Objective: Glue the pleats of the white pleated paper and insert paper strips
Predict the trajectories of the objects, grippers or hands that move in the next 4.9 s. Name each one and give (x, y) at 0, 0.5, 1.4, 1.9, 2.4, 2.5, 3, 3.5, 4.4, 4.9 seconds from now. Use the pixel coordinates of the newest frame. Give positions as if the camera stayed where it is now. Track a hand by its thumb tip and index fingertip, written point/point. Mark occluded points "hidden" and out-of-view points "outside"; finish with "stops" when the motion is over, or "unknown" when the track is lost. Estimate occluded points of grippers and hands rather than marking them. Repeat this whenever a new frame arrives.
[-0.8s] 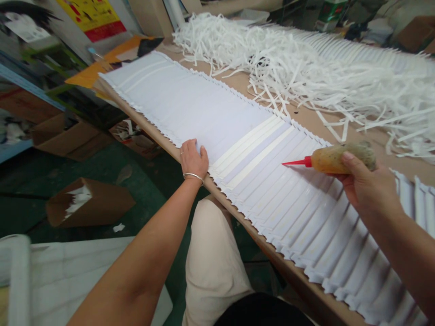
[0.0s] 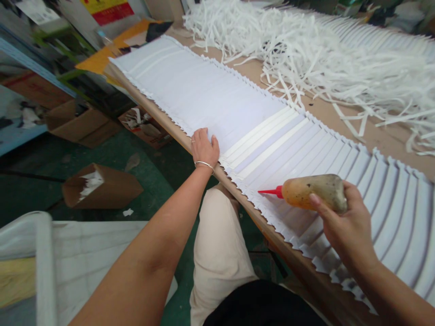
yellow glue bottle with red nozzle: (309, 192) (397, 133) (358, 133) (333, 157) (304, 181) (309, 184) (369, 119) (357, 122) (319, 154) (294, 173)
right hand: (310, 197)/(326, 181) (389, 139)/(423, 126) (362, 126)/(372, 125) (339, 150)/(345, 149) (303, 185)/(318, 171) (302, 190)/(324, 169) (377, 111)/(386, 112) (360, 114)/(373, 114) (324, 147)/(331, 146) (291, 175)/(309, 164)

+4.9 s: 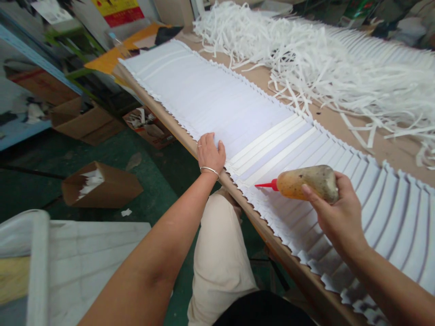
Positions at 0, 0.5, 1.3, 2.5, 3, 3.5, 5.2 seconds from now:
yellow glue bottle with red nozzle: (303, 184) (386, 136) (363, 129) (318, 161) (294, 177) hidden (314, 151)
right hand: (301, 186)/(319, 175) (386, 134)/(404, 131) (369, 124)/(384, 120) (324, 155)/(330, 154) (292, 180)/(308, 167) unknown

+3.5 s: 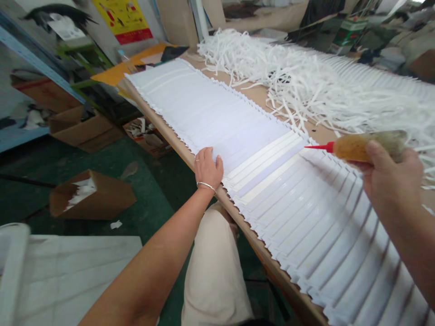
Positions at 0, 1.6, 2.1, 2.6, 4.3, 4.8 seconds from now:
yellow glue bottle with red nozzle: hidden (312, 170) (286, 186) (365, 143) (305, 163) (278, 179)

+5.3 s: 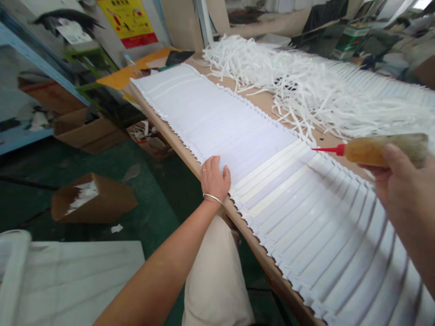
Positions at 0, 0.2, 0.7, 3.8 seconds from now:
yellow glue bottle with red nozzle: (343, 158) (361, 147) (347, 142) (341, 138)

